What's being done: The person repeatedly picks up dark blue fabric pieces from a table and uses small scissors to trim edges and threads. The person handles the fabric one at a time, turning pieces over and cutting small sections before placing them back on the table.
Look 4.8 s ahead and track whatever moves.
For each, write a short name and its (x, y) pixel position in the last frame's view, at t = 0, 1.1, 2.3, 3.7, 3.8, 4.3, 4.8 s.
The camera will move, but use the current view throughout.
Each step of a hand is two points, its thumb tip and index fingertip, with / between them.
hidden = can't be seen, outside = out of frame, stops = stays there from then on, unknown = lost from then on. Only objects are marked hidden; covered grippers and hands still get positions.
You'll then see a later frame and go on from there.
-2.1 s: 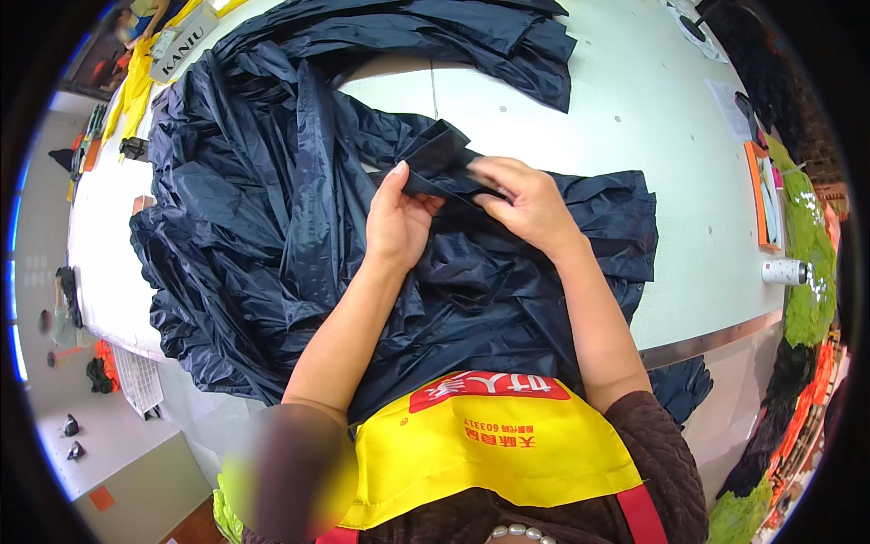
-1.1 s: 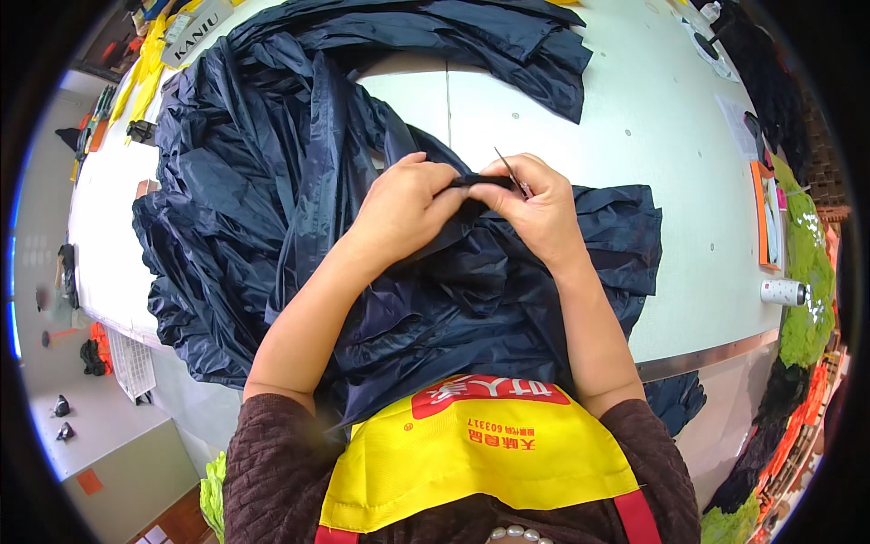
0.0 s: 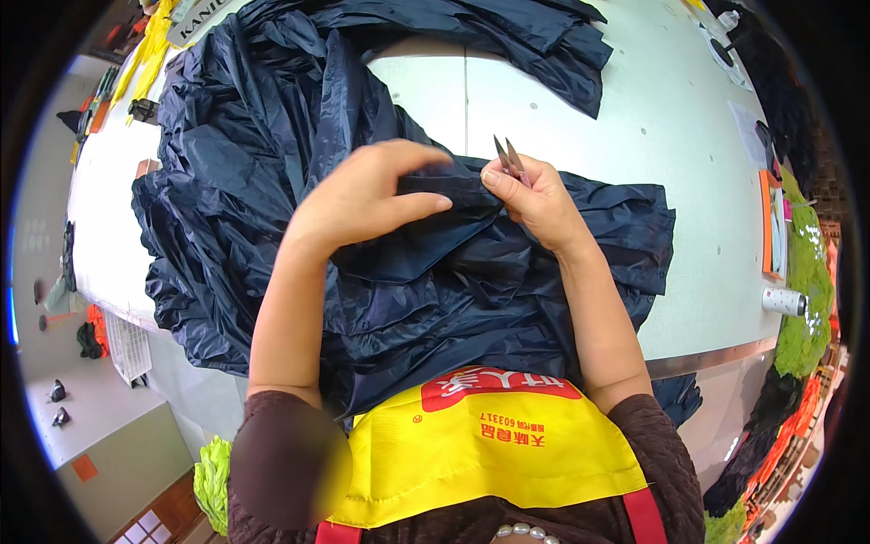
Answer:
small thread scissors: (513, 163) (504, 298) (494, 195) (533, 161) (535, 158) (462, 182) (405, 220)
dark blue fabric piece: (415, 224) (430, 238) (437, 246) (438, 237) (438, 229) (368, 241) (346, 202)
left hand: (436, 201)/(441, 164) (448, 182)/(464, 189) (457, 180)/(471, 190) (444, 170)/(461, 177) (430, 160)/(449, 170) (424, 346)/(424, 342) (409, 12)/outside
right hand: (487, 174)/(485, 184) (503, 302)/(497, 282) (505, 213)/(507, 182) (516, 185)/(525, 169) (503, 179)/(512, 159) (447, 191)/(434, 180) (396, 234)/(382, 213)

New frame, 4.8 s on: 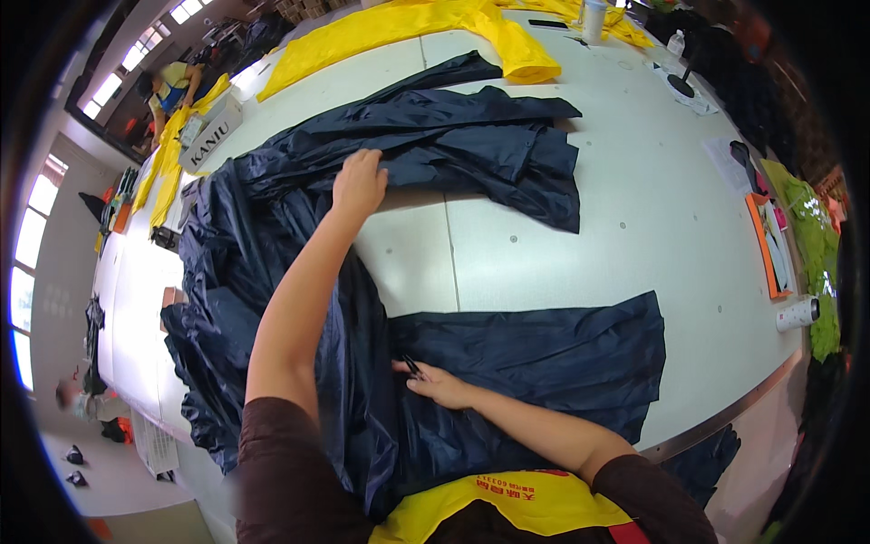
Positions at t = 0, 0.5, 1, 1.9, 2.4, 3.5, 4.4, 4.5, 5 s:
small thread scissors: (413, 369) (490, 314) (556, 231) (576, 335) (574, 323) (553, 283) (472, 354) (479, 344) (586, 294)
dark blue fabric piece: (415, 143) (437, 177) (449, 264) (453, 308) (468, 336) (438, 298) (443, 387) stops
dark blue fabric piece: hidden hidden (448, 161) (448, 161) (448, 161) (448, 161) (448, 161) (448, 161) (464, 265)
left hand: (384, 171)/(379, 152) (343, 252)/(339, 249) (307, 303)/(304, 303) (516, 326)/(526, 318) (501, 359)/(514, 350) (528, 349)/(507, 341) (433, 222)/(434, 196) (463, 194)/(467, 174) (427, 284)/(437, 269)
right hand: (406, 383)/(393, 364) (478, 312)/(467, 306) (544, 240)/(558, 231) (563, 332)/(577, 311) (554, 337)/(555, 343) (538, 290)/(533, 292) (460, 357)/(452, 348) (465, 347)/(455, 342) (571, 285)/(574, 277)

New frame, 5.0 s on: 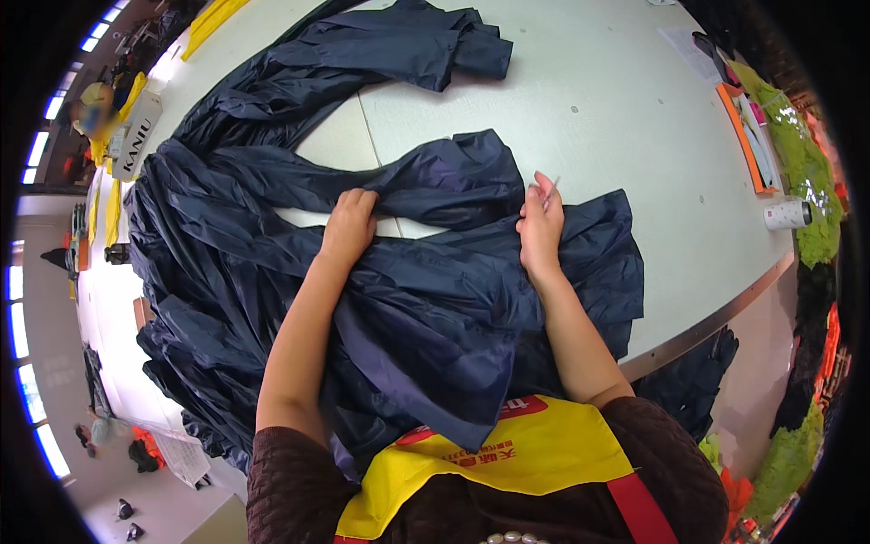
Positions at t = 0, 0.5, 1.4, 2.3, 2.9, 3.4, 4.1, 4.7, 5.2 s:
small thread scissors: (549, 196) (512, 212) (517, 232) (525, 221) (462, 274) (469, 244) (432, 267) (456, 249) (452, 307)
dark blue fabric piece: (401, 186) (377, 193) (351, 242) (367, 297) (362, 341) (384, 334) (375, 313) (393, 327) (387, 335)
left hand: (369, 215)/(375, 197) (471, 207)/(441, 175) (330, 281)/(326, 271) (375, 387)/(368, 368) (394, 307)/(390, 287) (357, 287)/(372, 286) (388, 302)/(402, 304) (376, 284)/(394, 286) (385, 286)/(399, 291)
right hand: (529, 188)/(533, 178) (492, 213)/(493, 206) (495, 238)/(503, 241) (494, 239)/(488, 224) (431, 307)/(436, 287) (435, 264)/(434, 264) (408, 285)/(414, 270) (416, 277)/(414, 271) (419, 309)/(414, 293)

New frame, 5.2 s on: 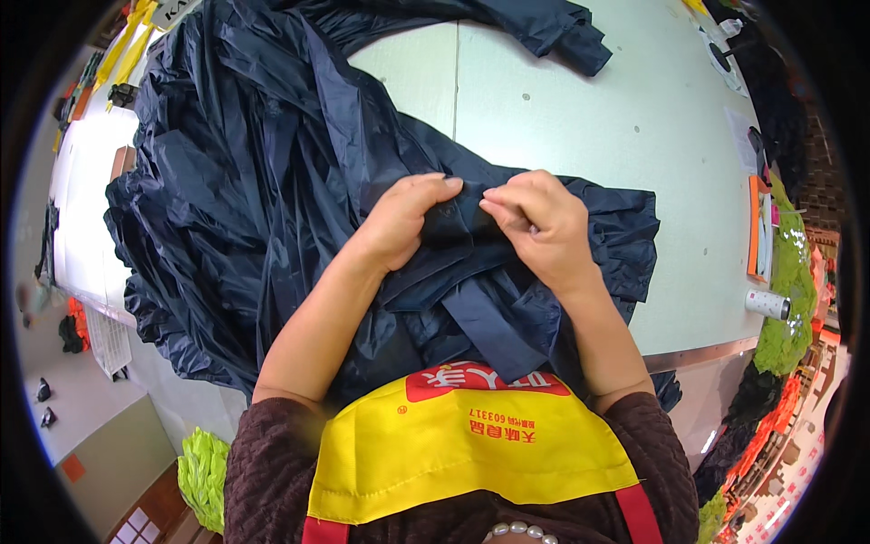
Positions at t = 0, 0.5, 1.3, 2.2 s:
small thread scissors: (527, 222) (514, 150) (508, 163) (501, 90)
dark blue fabric piece: (435, 231) (412, 174) (451, 194) (451, 194)
dark blue fabric piece: outside outside (428, 56) (437, 39)
left hand: (453, 182)/(464, 193) (510, 261)/(512, 242) (413, 92)/(415, 95) (433, 150)/(429, 141)
right hand: (489, 213)/(497, 193) (497, 136)/(484, 139) (487, 151)/(476, 149) (519, 66)/(519, 73)

